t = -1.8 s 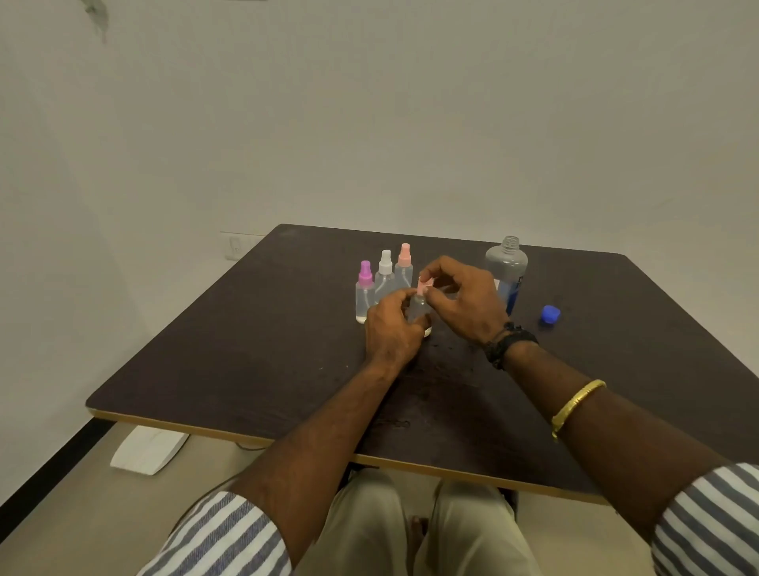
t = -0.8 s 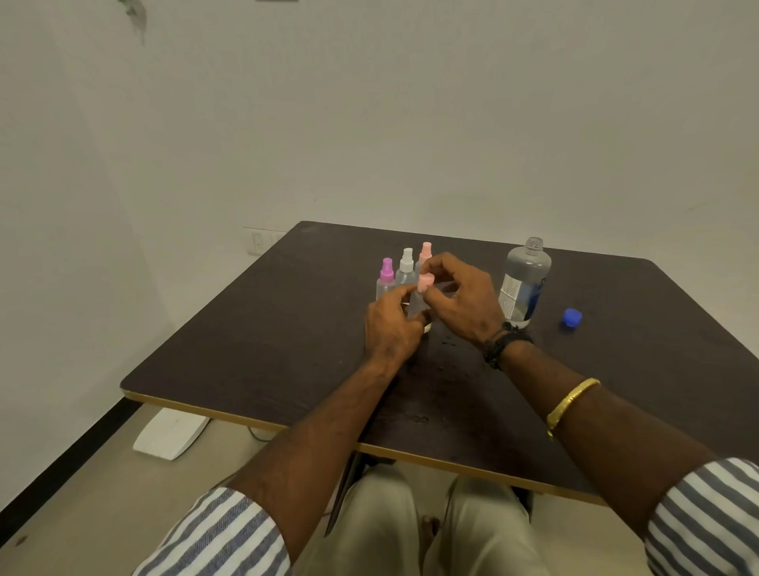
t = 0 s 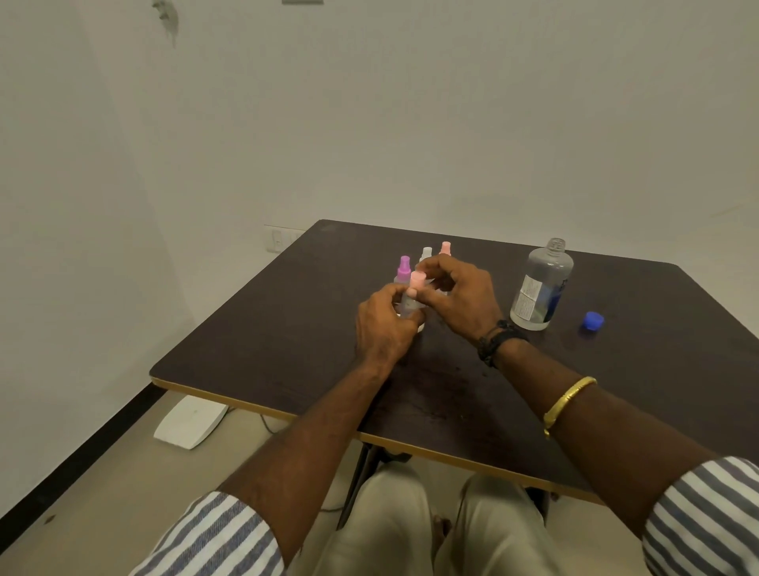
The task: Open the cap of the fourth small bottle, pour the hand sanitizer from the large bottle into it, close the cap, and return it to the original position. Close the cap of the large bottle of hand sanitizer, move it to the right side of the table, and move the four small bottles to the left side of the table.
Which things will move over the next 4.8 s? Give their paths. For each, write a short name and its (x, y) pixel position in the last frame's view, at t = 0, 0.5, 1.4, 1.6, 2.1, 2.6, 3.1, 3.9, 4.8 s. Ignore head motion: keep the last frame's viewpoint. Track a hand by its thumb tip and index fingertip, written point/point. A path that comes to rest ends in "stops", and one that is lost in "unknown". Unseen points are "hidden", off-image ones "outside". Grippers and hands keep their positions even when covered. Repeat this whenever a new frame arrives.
small clear bottle with purple label: (412, 308) (386, 301) stops
pink screw cap: (417, 280) (388, 280) stops
large hand sanitizer bottle: (542, 286) (542, 286) (542, 286) (542, 286) (542, 286) (542, 286) (542, 286) (556, 278) (568, 287)
blue screw cap: (593, 321) (593, 321) (593, 321) (593, 321) (593, 321) (593, 321) (589, 317) (595, 230) (592, 240)
left hand: (425, 307)/(413, 292) (404, 303)/(379, 288) (441, 269)/(431, 256) (467, 277)/(464, 273) (530, 282)/(502, 261) (565, 303)/(508, 259) (568, 303)/(515, 261) (578, 285)/(544, 255) (595, 291)/(562, 262)
right hand: (411, 290)/(420, 271) (429, 274)/(428, 274) (448, 277)/(449, 275) (467, 277)/(468, 274) (530, 281)/(531, 280) (573, 305)/(579, 301) (586, 320)/(589, 312) (593, 235)/(597, 222) (584, 245)/(591, 234)

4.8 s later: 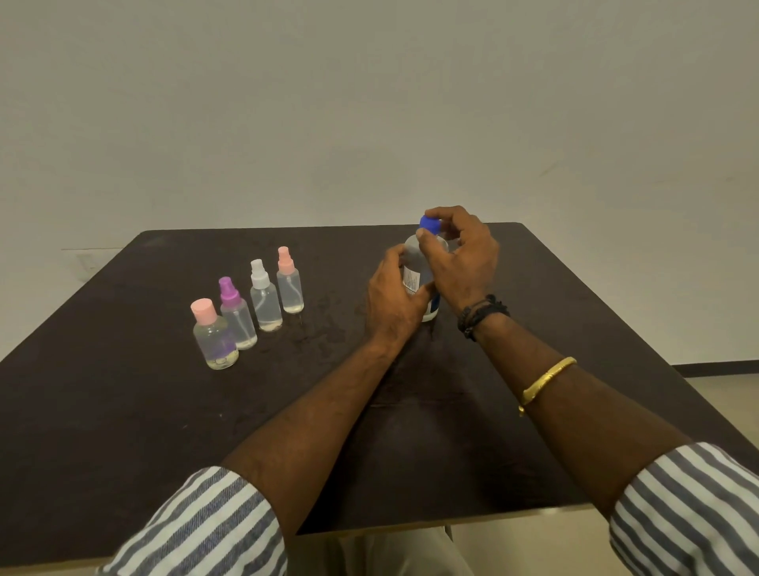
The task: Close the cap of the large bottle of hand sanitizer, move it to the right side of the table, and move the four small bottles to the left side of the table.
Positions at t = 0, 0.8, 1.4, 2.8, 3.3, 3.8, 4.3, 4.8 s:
small clear bottle with purple label: (215, 342) (215, 342) (215, 342) (221, 314) (228, 285) (234, 246) (240, 232) (243, 229)
pink screw cap: (204, 311) (204, 311) (204, 311) (214, 293) (223, 264) (229, 228) (236, 215) (239, 214)
purple-top spray bottle: (237, 315) (237, 315) (237, 315) (240, 297) (250, 270) (254, 234) (257, 222) (260, 221)
white-top spray bottle: (264, 298) (264, 298) hidden (266, 293) (273, 267) (274, 233) (276, 224) (278, 220)
pink-top spray bottle: (289, 283) (289, 283) (289, 283) (291, 292) (297, 267) (295, 234) (294, 227) (297, 222)
left hand: (445, 276)/(411, 249) (422, 280)/(375, 238) (291, 275)/(278, 252) (260, 312)/(236, 294) (265, 283)/(247, 264) (266, 245)/(251, 230) (269, 232)/(255, 218) (271, 235)/(260, 221)
right hand: (424, 230)/(429, 217) (401, 230)/(427, 207) (304, 270)/(309, 260) (272, 317)/(275, 285) (274, 282)/(278, 256) (273, 246)/(279, 224) (272, 236)/(281, 218) (279, 234)/(284, 214)

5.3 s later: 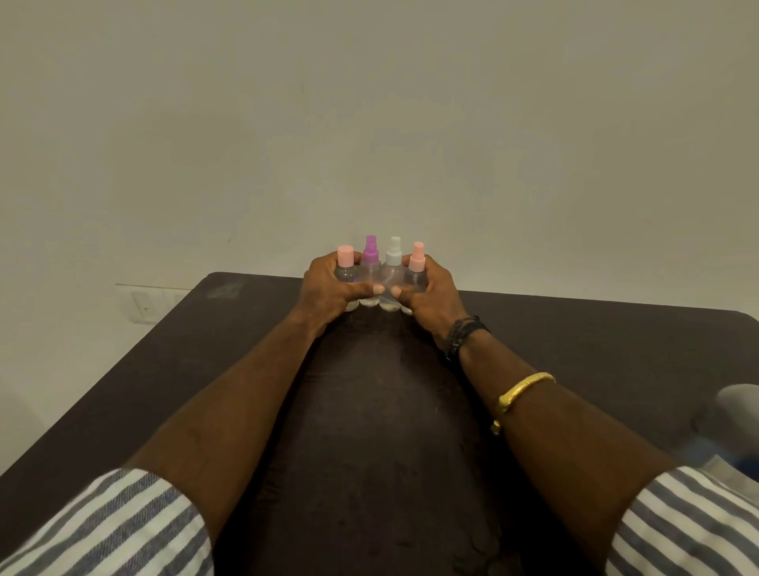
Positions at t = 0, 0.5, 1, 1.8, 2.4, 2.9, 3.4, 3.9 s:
large hand sanitizer bottle: (729, 442) (729, 442) (729, 442) (729, 442) (729, 442) (726, 461) (748, 399) (713, 315)
blue screw cap: outside outside outside outside outside outside outside (755, 253)
left hand: (387, 289)/(368, 267) (384, 290)/(340, 251) (398, 301)/(315, 239) (510, 412)/(429, 314) (683, 469)/(658, 470) (743, 481)/(653, 406) outside/(696, 362) (713, 318)/(669, 298)
right hand: (390, 290)/(399, 263) (388, 298)/(417, 258) (408, 319)/(463, 257) (530, 434)/(566, 338) (699, 481)/(705, 418) (724, 483)/outside (747, 411)/outside (724, 324)/(751, 305)

